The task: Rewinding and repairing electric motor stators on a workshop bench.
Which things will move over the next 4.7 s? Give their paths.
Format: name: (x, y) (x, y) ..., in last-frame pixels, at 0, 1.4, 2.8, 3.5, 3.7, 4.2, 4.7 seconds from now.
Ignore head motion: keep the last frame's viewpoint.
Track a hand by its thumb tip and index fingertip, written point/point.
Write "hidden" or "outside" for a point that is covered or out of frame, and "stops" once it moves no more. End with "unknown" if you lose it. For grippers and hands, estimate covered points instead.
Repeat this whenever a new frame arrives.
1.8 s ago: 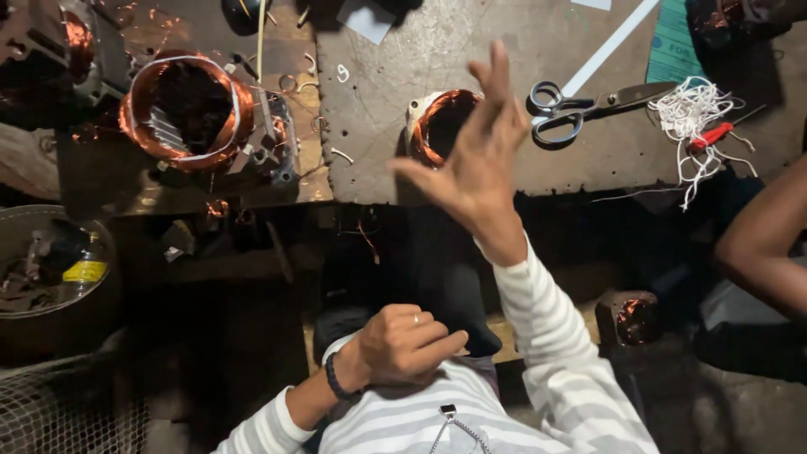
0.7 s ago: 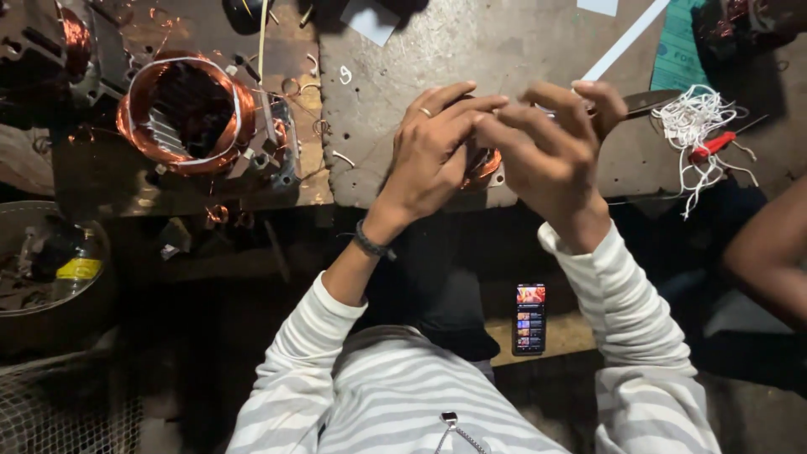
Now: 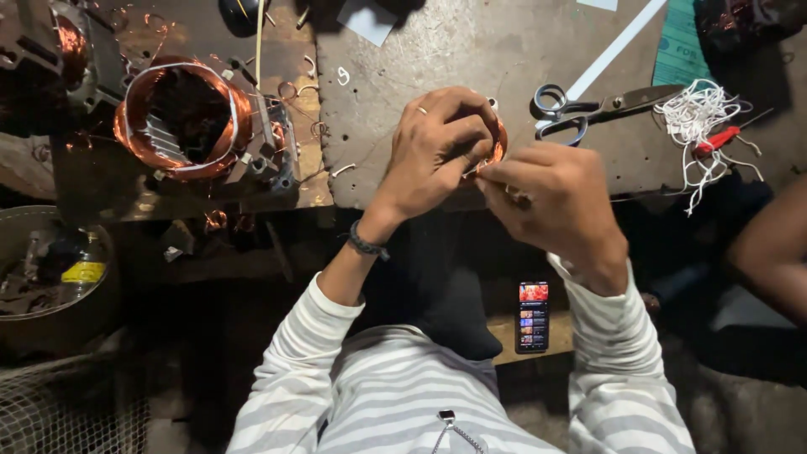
small copper-wound stator: (464, 139) (467, 143) (461, 155) (453, 149) (458, 149) stops
blue-handled scissors: (598, 110) (616, 114) (607, 113) stops
white insulation paper strip: hidden hidden (548, 248) (624, 225) (514, 209) (449, 181) (468, 197)
left hand: (486, 146)/(485, 140) (482, 142)/(479, 146) (470, 130)/(476, 113) (424, 206)/(435, 107) (416, 184)/(439, 130) (422, 167)/(419, 152) (422, 166)/(436, 144)
right hand: (500, 166)/(505, 168) (563, 155)/(578, 122) (564, 256)/(549, 228) (630, 264)/(610, 221) (538, 219)/(530, 199) (465, 182)/(467, 176) (442, 183)/(447, 178)

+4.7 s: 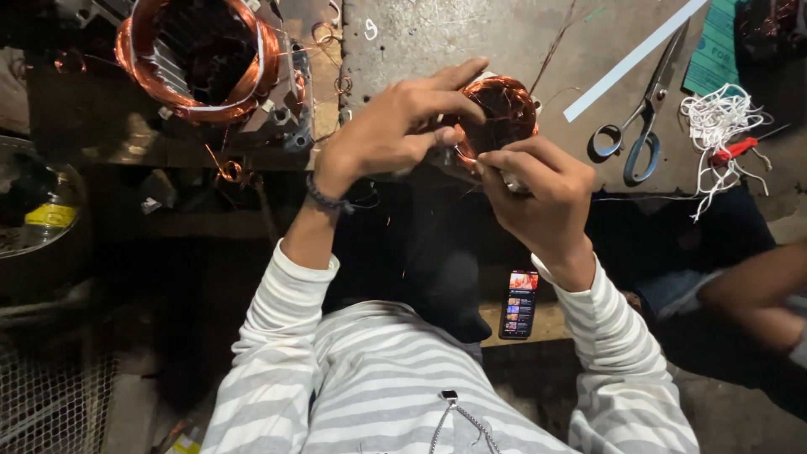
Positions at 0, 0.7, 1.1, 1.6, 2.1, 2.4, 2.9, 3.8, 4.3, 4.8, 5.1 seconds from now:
white insulation paper strip: (507, 179) (496, 166) (536, 172) (515, 207) (519, 185) (537, 154) (544, 125) (509, 185) (512, 172) (546, 129) (540, 123)
left hand: (456, 142)/(475, 120) (472, 152)/(493, 97) (475, 175)/(489, 101) (477, 169)/(478, 135) (489, 188)/(480, 165) (499, 181)/(475, 164) (500, 177)/(484, 148) (497, 173)/(491, 154) (490, 182)/(484, 163) (499, 174)/(481, 162) (498, 172)/(483, 160)
right hand: (480, 161)/(489, 156) (525, 174)/(528, 168) (518, 184)/(545, 138) (485, 197)/(550, 147) (547, 187)/(535, 182) (588, 134)/(572, 133) (560, 126)/(568, 102) (503, 199)/(531, 178) (551, 170)/(537, 160) (589, 105)/(574, 106) (545, 112)/(542, 96)

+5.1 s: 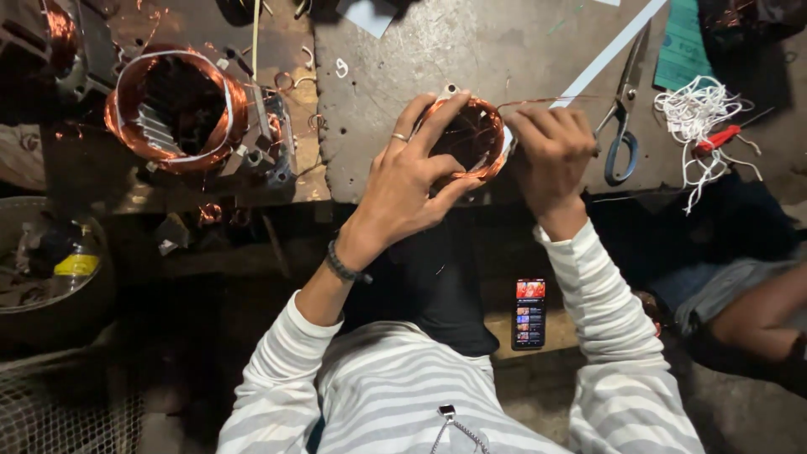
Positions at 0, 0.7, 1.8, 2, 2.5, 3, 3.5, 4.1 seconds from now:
white insulation paper strip: (507, 136) (512, 156) (507, 141) (505, 153) (492, 178) (480, 190) (511, 205) (485, 192)
left hand: (471, 187)/(456, 176) (484, 184)/(471, 164) (500, 200)/(465, 169) (465, 204)/(462, 175) (467, 208)/(461, 163) (461, 194)/(463, 178) (468, 182)/(462, 178) (464, 191)/(458, 185)
right hand: (511, 125)/(507, 111) (536, 128)/(533, 130) (505, 126)/(502, 112) (507, 138)/(501, 125) (512, 179)/(504, 169) (503, 190)/(501, 173) (551, 68)/outside (522, 194)/(509, 189)

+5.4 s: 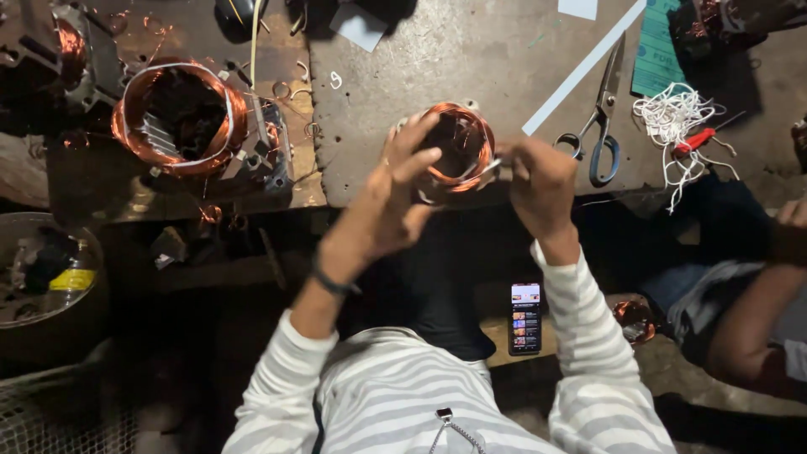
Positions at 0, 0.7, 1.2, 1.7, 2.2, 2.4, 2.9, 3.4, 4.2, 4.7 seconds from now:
white insulation paper strip: (492, 165) (473, 183) (481, 174) hidden hidden hidden hidden hidden hidden hidden
left hand: (444, 203)/(437, 144) (457, 195)/(458, 180) (464, 188)/(450, 183) (473, 181)/(463, 173) (477, 185)/(465, 179) (476, 184)/(467, 174) (466, 185)/(429, 80) (487, 181)/(452, 88) (507, 67)/(513, 73) (437, 189)/(412, 151)
right hand: (512, 159)/(501, 152) (504, 180)/(489, 174) (486, 160)/(521, 103) (479, 158)/(493, 110) (509, 95)/outside (515, 104)/(554, 18) (463, 142)/(470, 124) (507, 91)/(510, 85) (469, 171)/(489, 80) (616, 138)/(606, 146)

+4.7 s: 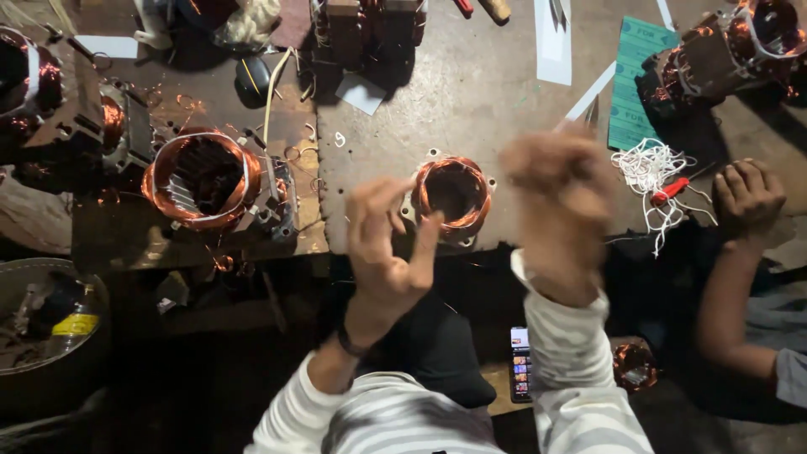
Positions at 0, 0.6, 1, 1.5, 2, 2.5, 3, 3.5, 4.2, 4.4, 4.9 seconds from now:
small copper-wound stator: (451, 197) (451, 197) (451, 197) (446, 181) (446, 185) (448, 188) (440, 187) (434, 170) (423, 183) stops
large stator with label plate: hidden hidden hidden hidden hidden hidden hidden hidden (565, 78) (594, 82) (548, 108)
left hand: (429, 220)/(407, 187) (438, 248)/(433, 251) (405, 302)/(399, 318) (424, 218)/(396, 175) (437, 105)/(454, 117) (473, 128)/(519, 134) (462, 223)/(413, 150) (451, 169)/(462, 161) (451, 125)/(481, 142) (473, 71)/(493, 95) (437, 228)/(365, 162)
right hand: (583, 178)/(575, 185) (475, 230)/(481, 200) (634, 207)/(623, 216) (449, 248)/(496, 172) (442, 236)/(470, 148) (416, 202)/(467, 133) (478, 134)/(467, 155) (507, 29)/(481, 36) (589, 56)/(583, 55) (619, 68)/(614, 68) (451, 212)/(507, 134)

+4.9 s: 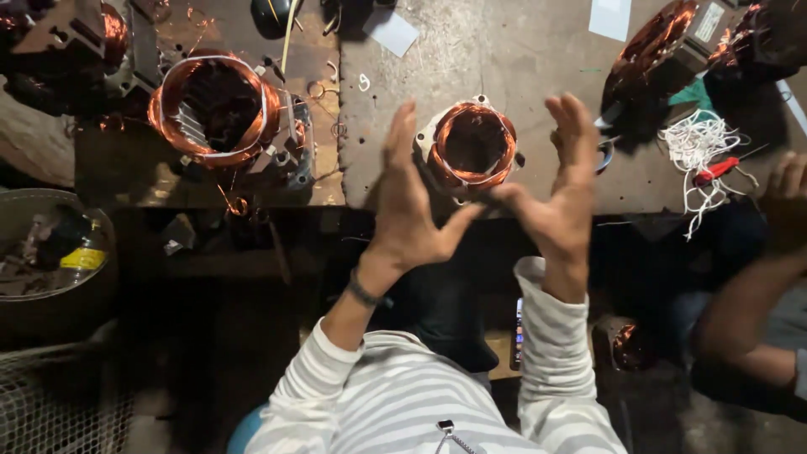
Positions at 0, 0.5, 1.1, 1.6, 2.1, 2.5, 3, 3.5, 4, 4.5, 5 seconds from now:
left hand: (474, 199)/(407, 115) (452, 205)/(430, 88) (420, 220)/(412, 201) (452, 234)/(465, 252) (452, 250)/(457, 232) (440, 234)/(473, 215) (458, 243)/(468, 220) (457, 268)/(469, 219) (456, 263)/(470, 221) (452, 257)/(475, 220) (446, 257)/(412, 197)
right hand: (493, 183)/(571, 99) (533, 100)/(532, 119) (439, 190)/(464, 167) (515, 273)/(507, 275) (474, 235)/(474, 217) (498, 234)/(499, 230) (491, 226)/(489, 222) (485, 231)/(475, 226) (479, 231)/(472, 219) (481, 229)/(474, 221) (496, 209)/(504, 178)

